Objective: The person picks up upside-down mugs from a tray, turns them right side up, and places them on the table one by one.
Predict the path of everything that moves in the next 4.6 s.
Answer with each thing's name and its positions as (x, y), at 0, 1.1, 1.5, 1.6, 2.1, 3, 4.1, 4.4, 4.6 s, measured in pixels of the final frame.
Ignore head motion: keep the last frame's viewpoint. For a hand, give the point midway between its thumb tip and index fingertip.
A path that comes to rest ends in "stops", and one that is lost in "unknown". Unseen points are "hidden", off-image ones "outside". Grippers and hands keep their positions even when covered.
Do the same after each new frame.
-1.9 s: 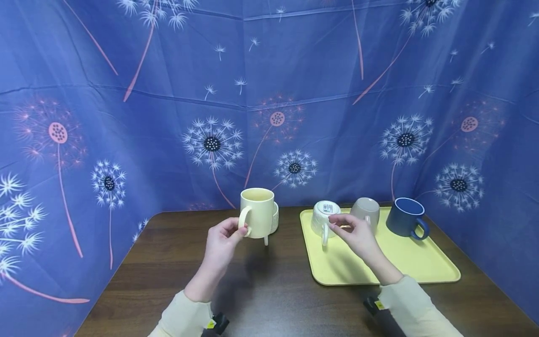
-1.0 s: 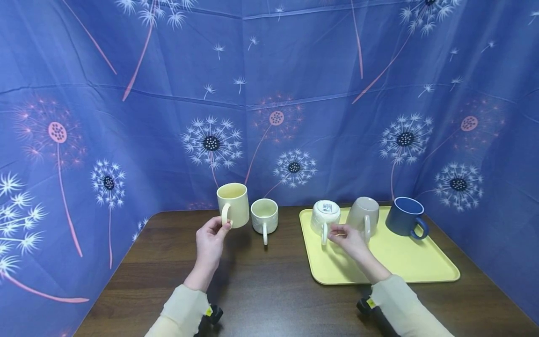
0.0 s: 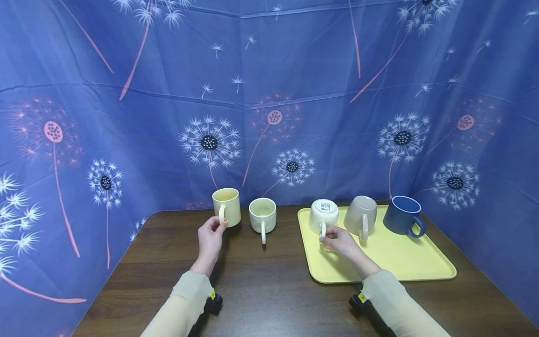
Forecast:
white embossed mug: (323, 216) (323, 216) (324, 218) (325, 218) (325, 221) (325, 224) (324, 234) (321, 239) (320, 242)
left hand: (230, 222) (235, 234) (235, 237) (235, 237) (232, 235) (241, 230) (273, 221) (283, 222) (289, 224)
right hand: (328, 240) (329, 241) (332, 239) (332, 238) (333, 232) (338, 225) (339, 222) (336, 222) (334, 225)

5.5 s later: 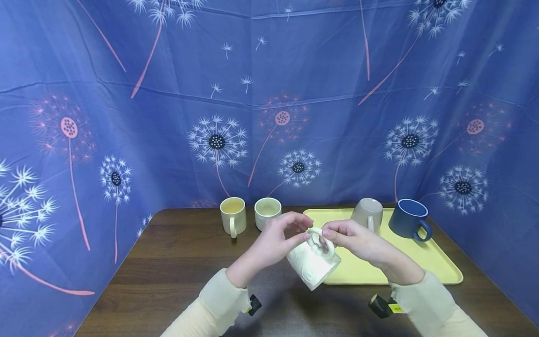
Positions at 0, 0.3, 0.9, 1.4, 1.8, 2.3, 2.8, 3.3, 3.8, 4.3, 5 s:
white embossed mug: (313, 259) (311, 263) (306, 265) (304, 265) (302, 259) (303, 257) (303, 258) (306, 260) (312, 263) (312, 269) (310, 271)
left hand: (316, 232) (319, 235) (314, 238) (311, 238) (306, 233) (303, 232) (300, 236) (297, 238) (298, 246) (301, 251) (304, 261)
right hand: (327, 241) (327, 244) (322, 243) (320, 246) (322, 241) (320, 236) (318, 238) (316, 235) (315, 238) (310, 246) (306, 254)

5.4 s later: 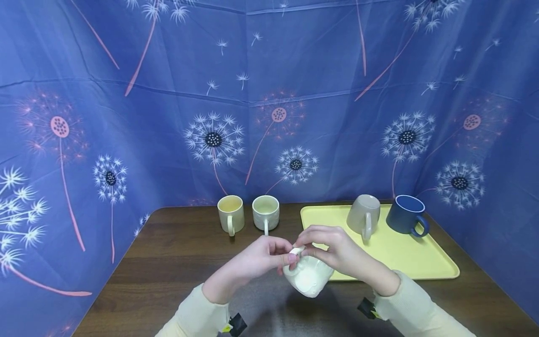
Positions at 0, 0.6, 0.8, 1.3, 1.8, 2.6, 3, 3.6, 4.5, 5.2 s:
white embossed mug: (308, 271) (309, 269) (308, 268) (304, 256) (295, 245) (275, 231) (259, 223) (231, 211) (202, 208) (193, 212)
left hand: (302, 264) (301, 265) (300, 266) (293, 260) (281, 251) (259, 244) (244, 237) (222, 229) (198, 224) (192, 224)
right hand: (304, 254) (303, 255) (303, 255) (315, 235) (329, 220) (355, 202) (363, 204) (370, 207) (379, 216) (377, 227)

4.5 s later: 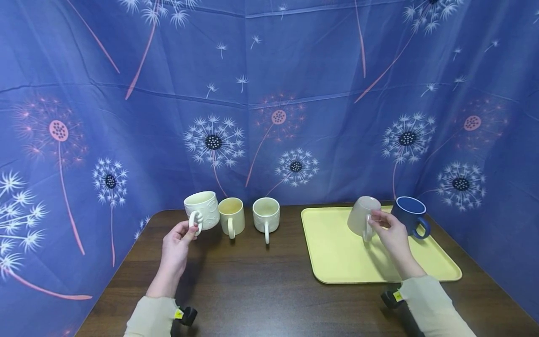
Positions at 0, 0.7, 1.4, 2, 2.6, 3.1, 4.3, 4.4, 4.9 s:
white embossed mug: (202, 211) (193, 214) (193, 215) stops
left hand: (198, 227) (192, 227) (193, 229) (193, 238) (196, 243) (194, 242) (197, 237) (199, 236) (206, 234)
right hand: (379, 218) (378, 229) (375, 236) (375, 237) (375, 236) (376, 231) (374, 226) (374, 226) (371, 222)

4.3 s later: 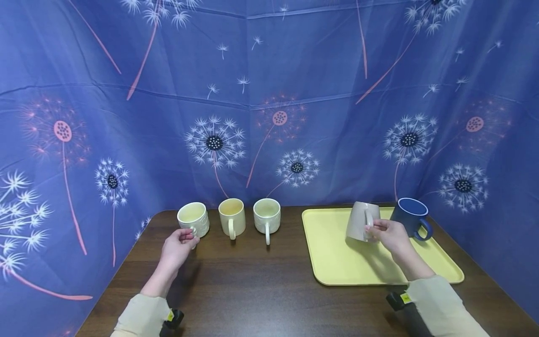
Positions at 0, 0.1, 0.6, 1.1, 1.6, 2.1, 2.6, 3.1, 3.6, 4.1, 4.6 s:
glossy gray mug: (363, 222) (362, 222) (356, 222) (350, 222) (345, 225) (336, 232) (326, 244) (318, 255) (312, 265) (307, 274) (307, 279)
left hand: (198, 237) (199, 237) (207, 235) (215, 232) (226, 229) (242, 229) (260, 233) (277, 239) (291, 243) (304, 251) (311, 258)
right hand: (375, 228) (375, 227) (372, 223) (366, 221) (361, 222) (353, 228) (345, 240) (337, 247) (329, 253) (322, 261) (321, 264)

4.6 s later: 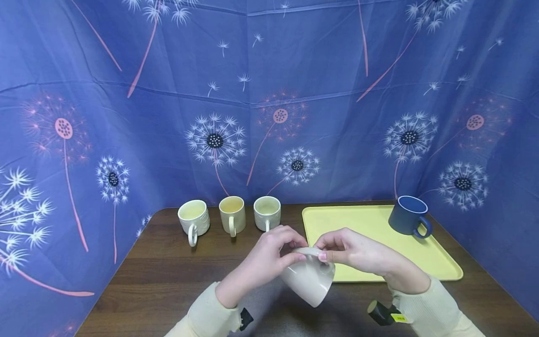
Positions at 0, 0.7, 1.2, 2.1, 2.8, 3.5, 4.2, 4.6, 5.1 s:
glossy gray mug: (307, 276) (303, 275) (296, 266) (299, 261) (306, 263) (313, 269) (312, 276) (311, 281) (312, 283)
left hand: (312, 255) (304, 252) (295, 246) (291, 243) (295, 249) (300, 258) (305, 266) (307, 273) (307, 277)
right hand: (322, 261) (313, 255) (312, 243) (312, 240) (313, 240) (313, 246) (309, 255) (307, 260) (308, 261)

